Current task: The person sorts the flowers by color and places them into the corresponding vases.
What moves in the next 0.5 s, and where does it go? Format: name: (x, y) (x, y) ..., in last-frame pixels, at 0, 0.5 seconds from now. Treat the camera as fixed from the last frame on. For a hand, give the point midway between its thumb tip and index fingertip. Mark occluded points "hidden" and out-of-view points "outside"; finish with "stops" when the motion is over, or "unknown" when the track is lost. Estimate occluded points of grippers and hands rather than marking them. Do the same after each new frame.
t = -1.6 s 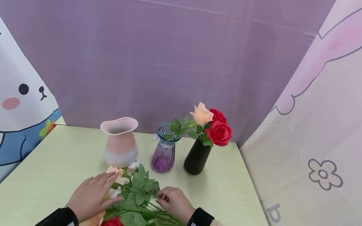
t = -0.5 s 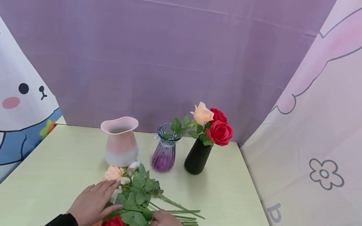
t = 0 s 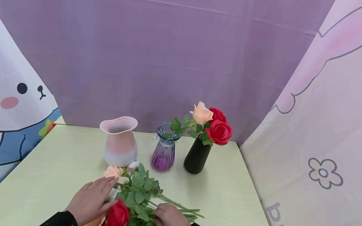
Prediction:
red rose: (118, 214) (128, 188)
right hand: (152, 213) (155, 201)

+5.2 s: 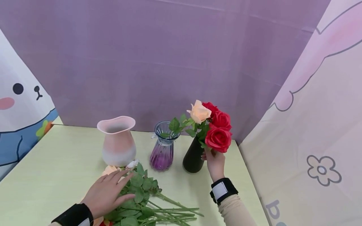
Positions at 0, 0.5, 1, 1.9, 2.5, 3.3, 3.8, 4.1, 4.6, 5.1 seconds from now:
red rose: (107, 223) (107, 223) (107, 223) (107, 223) (107, 223) (107, 223) (104, 224) (102, 220) (114, 199) (130, 169)
left hand: (130, 182) (120, 183) (114, 186) (106, 193) (110, 196) (111, 196) (111, 194) (109, 194) (110, 191) (113, 185)
right hand: (204, 146) (197, 149) (181, 158) (153, 193) (143, 214) (141, 224) (142, 218) (144, 208) (151, 194) (161, 181)

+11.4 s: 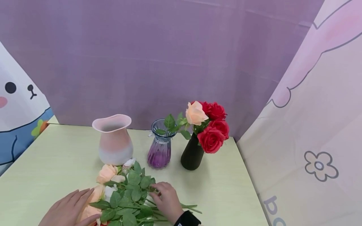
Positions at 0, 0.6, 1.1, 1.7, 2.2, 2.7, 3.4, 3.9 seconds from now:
peach rose: (96, 193) (94, 191) (92, 188) (96, 177) (99, 159) (117, 137) (138, 123) hidden
left hand: (102, 198) (100, 200) (94, 196) (92, 192) (95, 189) (97, 186) (101, 181) unknown

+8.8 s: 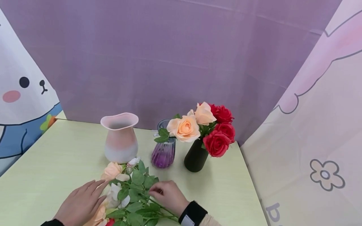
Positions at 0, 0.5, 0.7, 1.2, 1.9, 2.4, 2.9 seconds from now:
red rose: (111, 222) (111, 222) (111, 222) (108, 221) (113, 215) (115, 207) (120, 200)
right hand: (151, 189) (142, 214) (144, 220) (148, 213) (150, 202) (152, 197) (154, 191)

